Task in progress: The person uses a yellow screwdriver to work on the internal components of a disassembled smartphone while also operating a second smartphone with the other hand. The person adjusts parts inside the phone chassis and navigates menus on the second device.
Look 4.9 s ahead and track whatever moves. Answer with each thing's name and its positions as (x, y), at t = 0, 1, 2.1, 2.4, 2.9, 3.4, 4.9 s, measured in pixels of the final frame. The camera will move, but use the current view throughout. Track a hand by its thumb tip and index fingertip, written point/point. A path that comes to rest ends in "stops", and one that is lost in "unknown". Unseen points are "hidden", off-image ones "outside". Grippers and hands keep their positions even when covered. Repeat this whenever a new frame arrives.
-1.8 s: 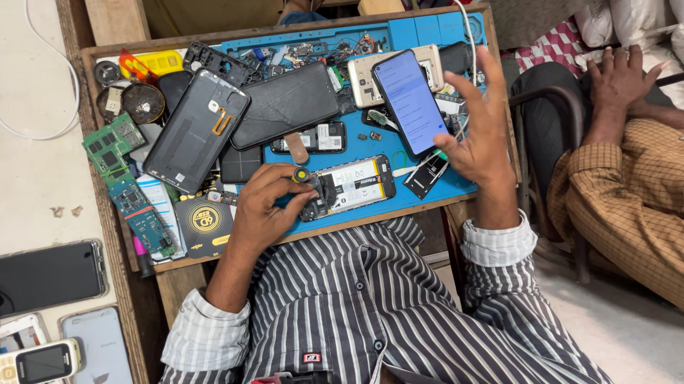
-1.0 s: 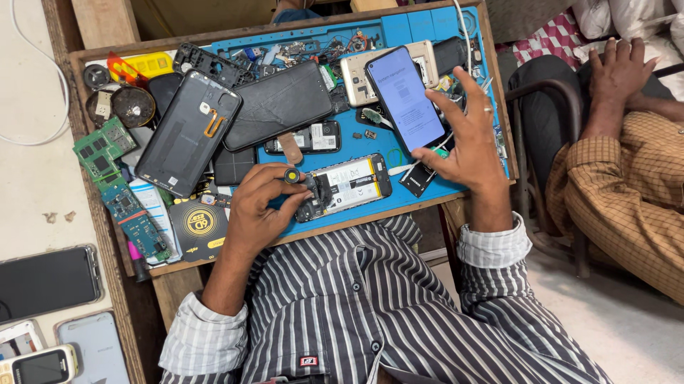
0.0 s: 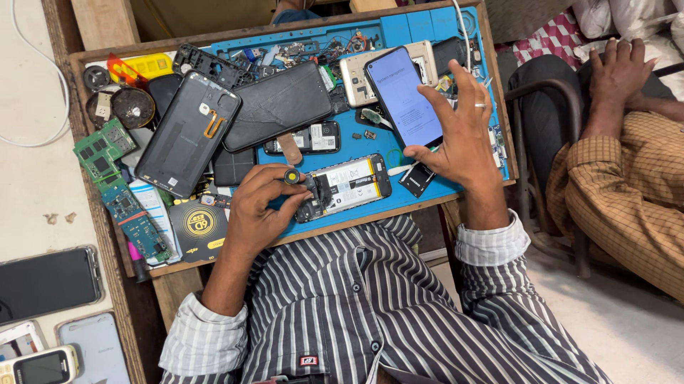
right hand: (405, 155)/(421, 90) (388, 179)/(398, 107) (462, 137)/(451, 138) (460, 131)/(452, 122) (458, 145)/(444, 135) (464, 144)/(451, 140) (431, 158)/(419, 151)

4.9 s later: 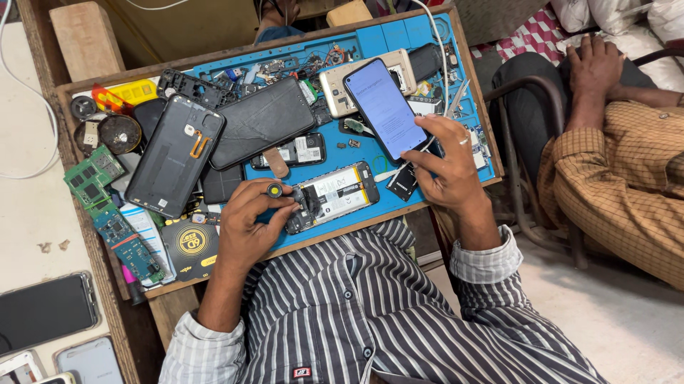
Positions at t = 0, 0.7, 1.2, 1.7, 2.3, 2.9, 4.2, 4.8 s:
black smartphone with lit screen: (386, 110) (386, 110) (386, 110) (386, 110) (386, 110) (384, 108) (426, 107) (420, 103)
right hand: (419, 161)/(405, 155) (419, 163)/(406, 156) (430, 157)/(418, 147) (428, 157)/(417, 148) (419, 163)/(406, 156) (378, 151)/(412, 90) (415, 147)/(454, 126) (395, 137)/(428, 64)

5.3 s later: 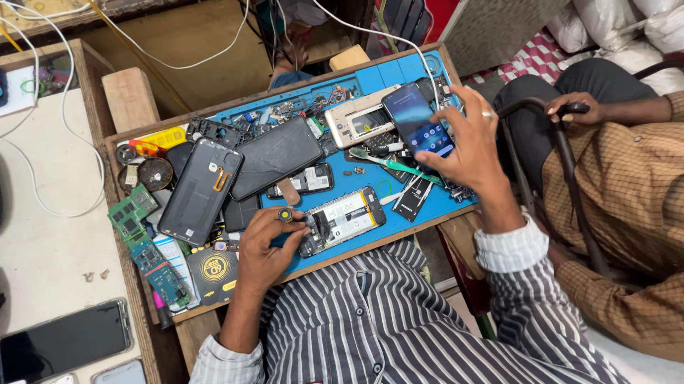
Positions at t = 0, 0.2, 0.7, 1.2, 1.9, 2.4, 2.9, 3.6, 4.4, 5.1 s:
black smartphone with lit screen: (419, 126) (419, 126) (419, 126) (419, 126) (419, 126) (419, 126) (419, 126) (424, 140) (421, 148) (419, 148)
right hand: (414, 155)/(436, 120) (419, 163)/(437, 123) (400, 169)/(414, 109) (433, 170)/(463, 162) (407, 162)/(425, 97) (401, 166)/(415, 100) (418, 179)/(440, 116) (416, 189)/(450, 140) (411, 207)/(449, 136) (410, 187)/(440, 139)

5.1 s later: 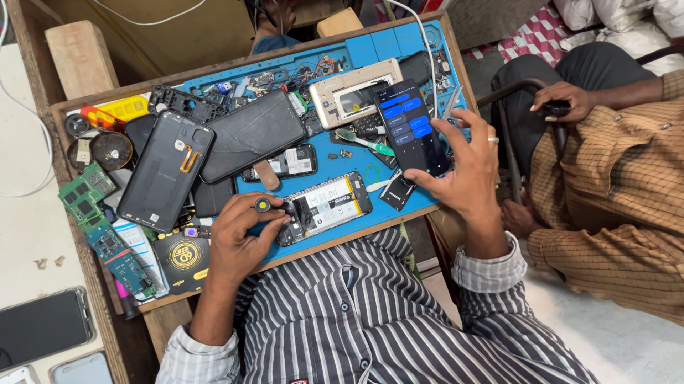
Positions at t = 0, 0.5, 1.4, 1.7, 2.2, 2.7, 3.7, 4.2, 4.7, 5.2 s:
right hand: (401, 172)/(435, 121) (400, 191)/(427, 132) (408, 189)/(447, 117) (449, 160)/(460, 158) (478, 151)/(475, 145) (476, 150)/(473, 143) (477, 149)/(471, 142) (479, 148)/(468, 142) (421, 192)/(428, 151) (417, 195)/(431, 123)

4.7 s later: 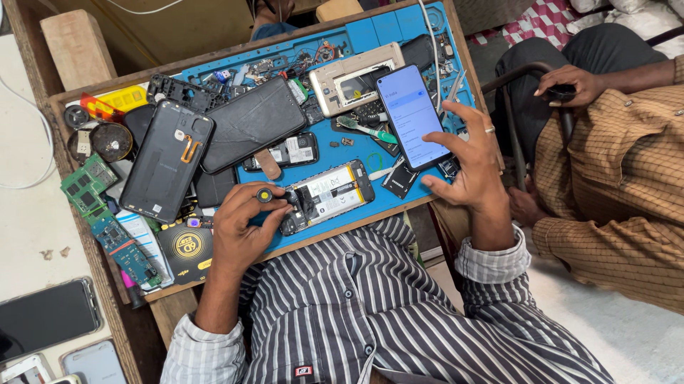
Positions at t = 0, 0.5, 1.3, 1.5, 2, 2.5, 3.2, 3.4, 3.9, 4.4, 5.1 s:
right hand: (420, 179)/(428, 137) (416, 183)/(430, 109) (454, 142)/(443, 133) (466, 139)/(455, 131) (449, 138)/(446, 119) (444, 170)/(447, 109) (445, 156)/(434, 144) (446, 153)/(432, 117) (466, 141)/(449, 118) (453, 145)/(443, 141) (463, 135)/(450, 125)

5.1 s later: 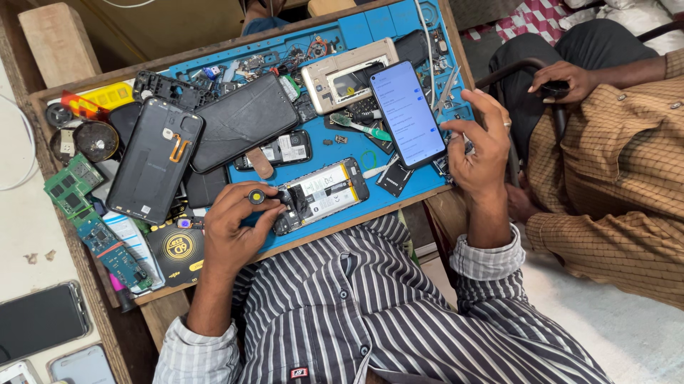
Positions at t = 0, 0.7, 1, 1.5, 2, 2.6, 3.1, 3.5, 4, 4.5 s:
right hand: (458, 133)/(445, 123) (444, 137)/(429, 124) (438, 151)/(431, 142) (431, 170)/(425, 162) (427, 169)/(421, 164) (432, 167)/(426, 160) (411, 147)/(425, 78) (404, 136)/(412, 82) (436, 147)/(440, 124) (400, 163)/(409, 107)

